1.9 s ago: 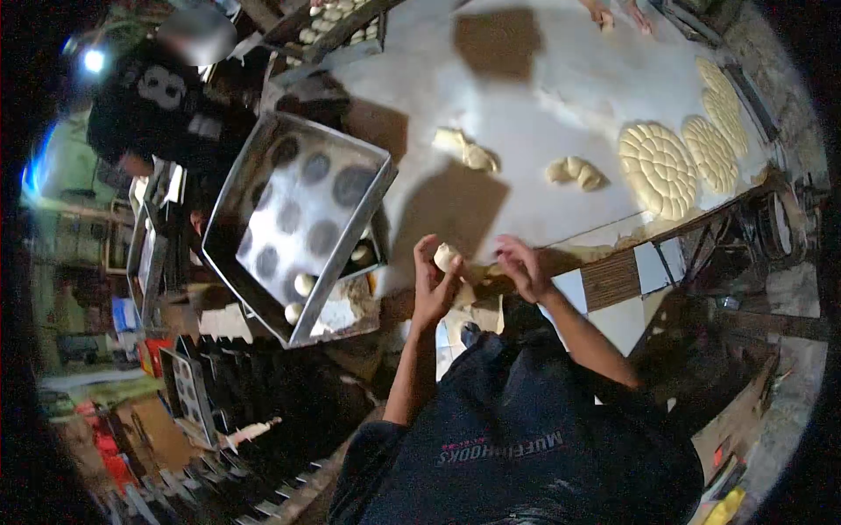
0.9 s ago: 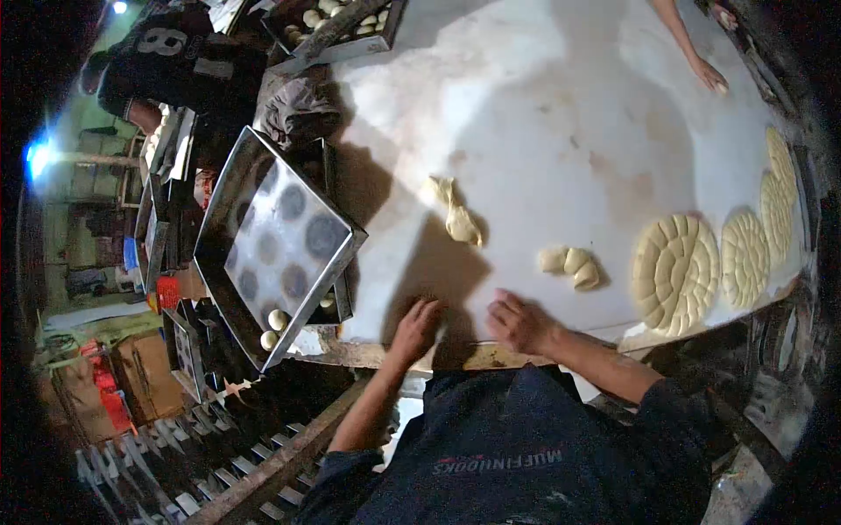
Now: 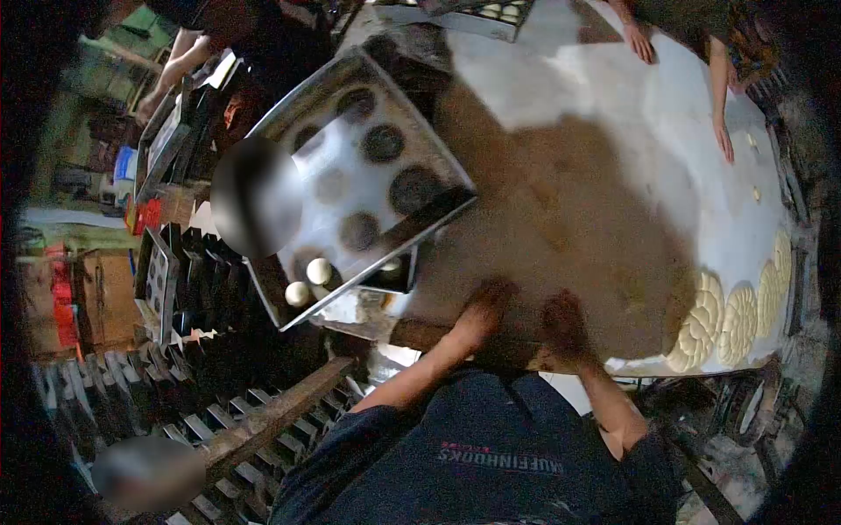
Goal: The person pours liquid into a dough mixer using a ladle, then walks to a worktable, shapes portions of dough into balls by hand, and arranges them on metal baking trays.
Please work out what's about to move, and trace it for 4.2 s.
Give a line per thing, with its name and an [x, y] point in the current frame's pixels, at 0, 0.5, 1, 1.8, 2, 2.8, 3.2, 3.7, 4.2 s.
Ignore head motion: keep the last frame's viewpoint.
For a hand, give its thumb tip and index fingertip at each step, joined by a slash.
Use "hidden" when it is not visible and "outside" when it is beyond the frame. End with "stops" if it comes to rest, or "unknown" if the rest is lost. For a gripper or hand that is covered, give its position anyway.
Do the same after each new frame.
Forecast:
small dough ball: hidden hidden hidden [583, 300] [482, 274] [469, 311] hidden hidden hidden
left hand: [501, 302]/[508, 285] [352, 244]/[332, 210] [514, 290]/[495, 239] [587, 312]/[576, 298] [494, 285]/[484, 265] [475, 301]/[466, 295] [546, 260]/[541, 237] [531, 238]/[531, 222] [507, 222]/[511, 216]
right hand: [554, 307]/[557, 300] [345, 255]/[350, 237] [567, 312]/[572, 310] [632, 320]/[638, 317] [703, 319]/[713, 320] [626, 303]/[626, 305] [610, 277]/[616, 276] [582, 282]/[588, 277] [594, 247]/[597, 244]

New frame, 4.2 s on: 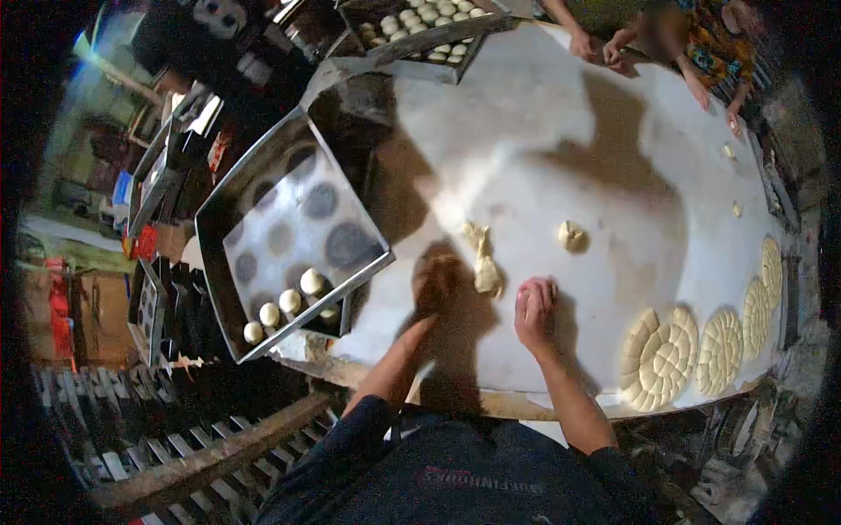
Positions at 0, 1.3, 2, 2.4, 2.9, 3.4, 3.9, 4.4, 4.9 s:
small dough ball: hidden [499, 298] hidden hidden hidden hidden [571, 299] [370, 271] [363, 251]
left hand: [440, 270]/[445, 263] [375, 251]/[371, 247] [541, 282]/[544, 276] [524, 291]/[525, 293] [425, 303]/[412, 274] [427, 289]/[403, 258] [432, 296]/[416, 265] [411, 314]/[402, 291] [379, 321]/[372, 306]
right hand: [527, 292]/[530, 289] [489, 291]/[505, 281] [533, 291]/[537, 276] [555, 281]/[558, 282] [553, 320]/[561, 319] [553, 288]/[558, 284] [554, 285]/[559, 283] [323, 272]/[329, 253] [487, 342]/[491, 335]

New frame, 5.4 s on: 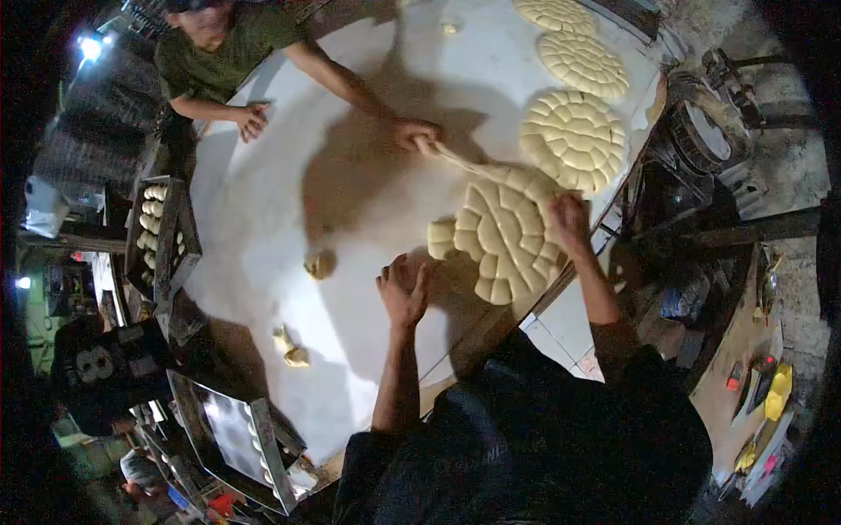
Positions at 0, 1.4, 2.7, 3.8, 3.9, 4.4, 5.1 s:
segmented dough slab: [506, 236] [313, 182] stops
left hand: [426, 265]/[403, 253] [216, 230]/[199, 231] [332, 272]/[322, 283] [357, 355]/[337, 343] [378, 341]/[354, 332] [362, 339]/[360, 332] [345, 418]/[337, 398]
right hand: [550, 203]/[554, 195] [355, 72]/[353, 59] [467, 185]/[471, 179] [429, 270]/[437, 264] [413, 294]/[418, 288] [414, 283]/[414, 280] [421, 279]/[425, 277]

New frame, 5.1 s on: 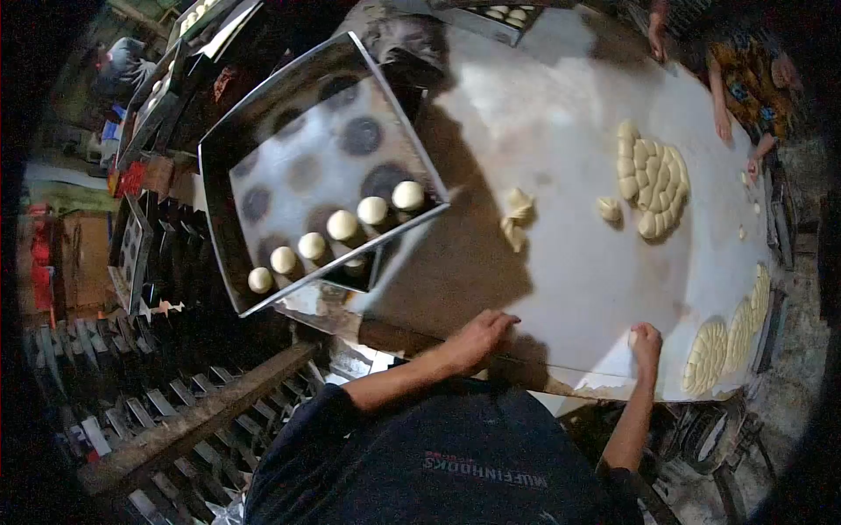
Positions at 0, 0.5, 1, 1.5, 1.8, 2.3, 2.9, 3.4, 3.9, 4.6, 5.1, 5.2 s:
small dough ball: [633, 337] [380, 168] stops
small dough ball: hidden hidden hidden hidden hidden [579, 167] [521, 318] hidden hidden hidden [278, 221] [281, 222]
small dough ball: hidden hidden hidden hidden hidden [657, 324] [548, 336] hidden hidden [604, 312] [433, 254] [338, 217]
left hand: [501, 336]/[518, 315] [360, 189]/[356, 156] [551, 224]/[555, 199] [630, 163]/[602, 164] [617, 147]/[592, 147] [592, 172]/[575, 171] [524, 307]/[523, 295] [536, 290]/[546, 260] [558, 283]/[561, 272] [550, 316]/[563, 301] [297, 230]/[290, 204] [295, 227]/[289, 204]
right hand: [633, 322]/[631, 323] [369, 177]/[365, 157] [517, 257]/[535, 237] [667, 331]/[669, 329] [665, 324]/[666, 324] [661, 321]/[665, 324] [566, 338]/[572, 324] [624, 329]/[635, 328] [629, 315]/[633, 316] [612, 312]/[616, 307] [423, 260]/[421, 232] [318, 232]/[313, 205]

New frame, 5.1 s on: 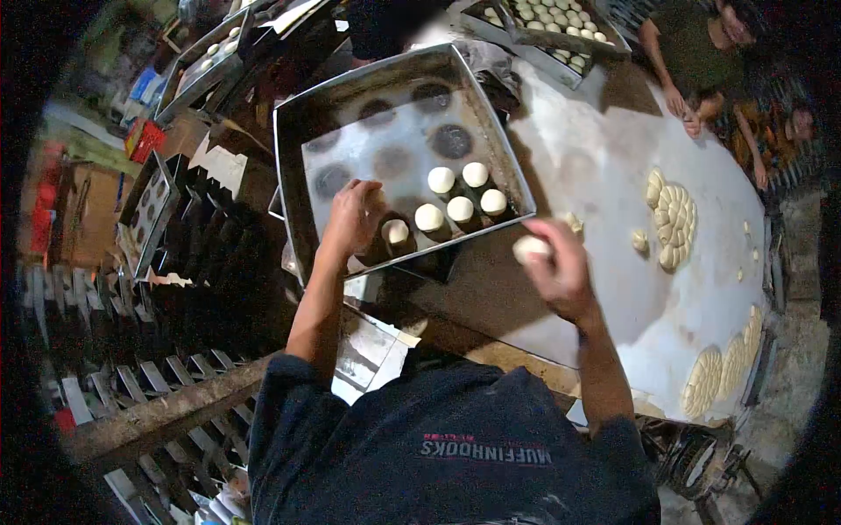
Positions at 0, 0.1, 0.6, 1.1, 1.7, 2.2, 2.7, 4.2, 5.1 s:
twisted dough scrap: [573, 226] [573, 226] [573, 226] [573, 226] [573, 226] [573, 226] [573, 226] [573, 226] [589, 243]
small dough ball: [531, 251] [447, 206] [409, 195] stops
small dough ball: hidden hidden hidden hidden [608, 300] [559, 315] hidden hidden hidden
small dough ball: hidden hidden hidden hidden hidden [582, 333] hidden hidden [642, 298]
left hand: [390, 213]/[388, 186] [379, 211]/[378, 187] [538, 232]/[530, 211] [661, 253]/[655, 234] [614, 306]/[610, 285] [560, 313]/[558, 300] [573, 295]/[570, 273] [521, 307]/[530, 293] [627, 295]/[635, 286]
right hand: [535, 251]/[537, 228] [441, 213]/[443, 187] [617, 299]/[621, 298] [656, 355]/[658, 357] [659, 333]/[661, 332] [599, 329]/[603, 325] [648, 339]/[655, 341] [594, 285]/[599, 281] [645, 290]/[640, 290]

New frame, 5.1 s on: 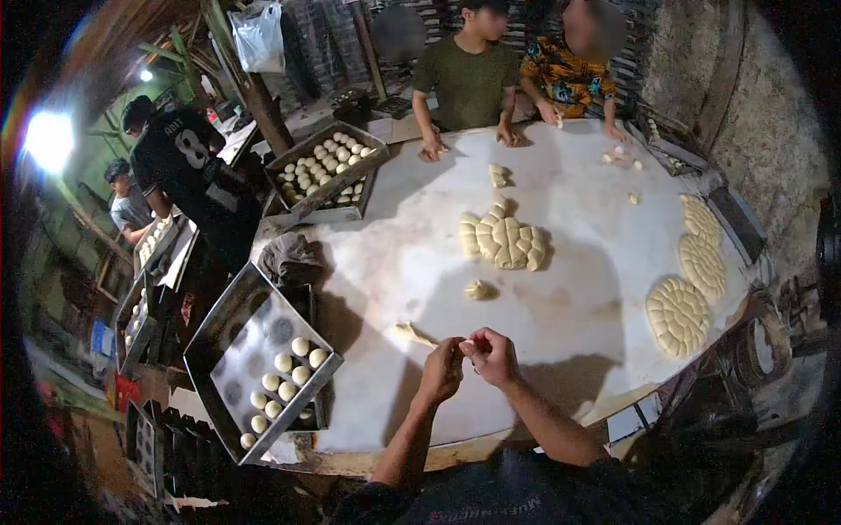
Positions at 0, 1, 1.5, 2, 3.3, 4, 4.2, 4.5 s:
twisted dough scrap: [415, 335] [401, 323] stops
small dough ball: [473, 345] [485, 370] [492, 382] [532, 368] [544, 352] [243, 410] [243, 410] hidden
left hand: [458, 354]/[462, 340] [431, 430]/[435, 426] [443, 445]/[443, 450] [432, 378]/[424, 372] [412, 428]/[416, 412] [241, 424]/[231, 414] [240, 421]/[230, 411] [236, 400]/[215, 384]
right hand: [465, 339]/[468, 340] [440, 426]/[437, 424] [487, 384]/[491, 381] [536, 365]/[543, 359] [533, 350]/[535, 345] [240, 415]/[232, 405] [314, 368]/[313, 361] [516, 343]/[523, 342]

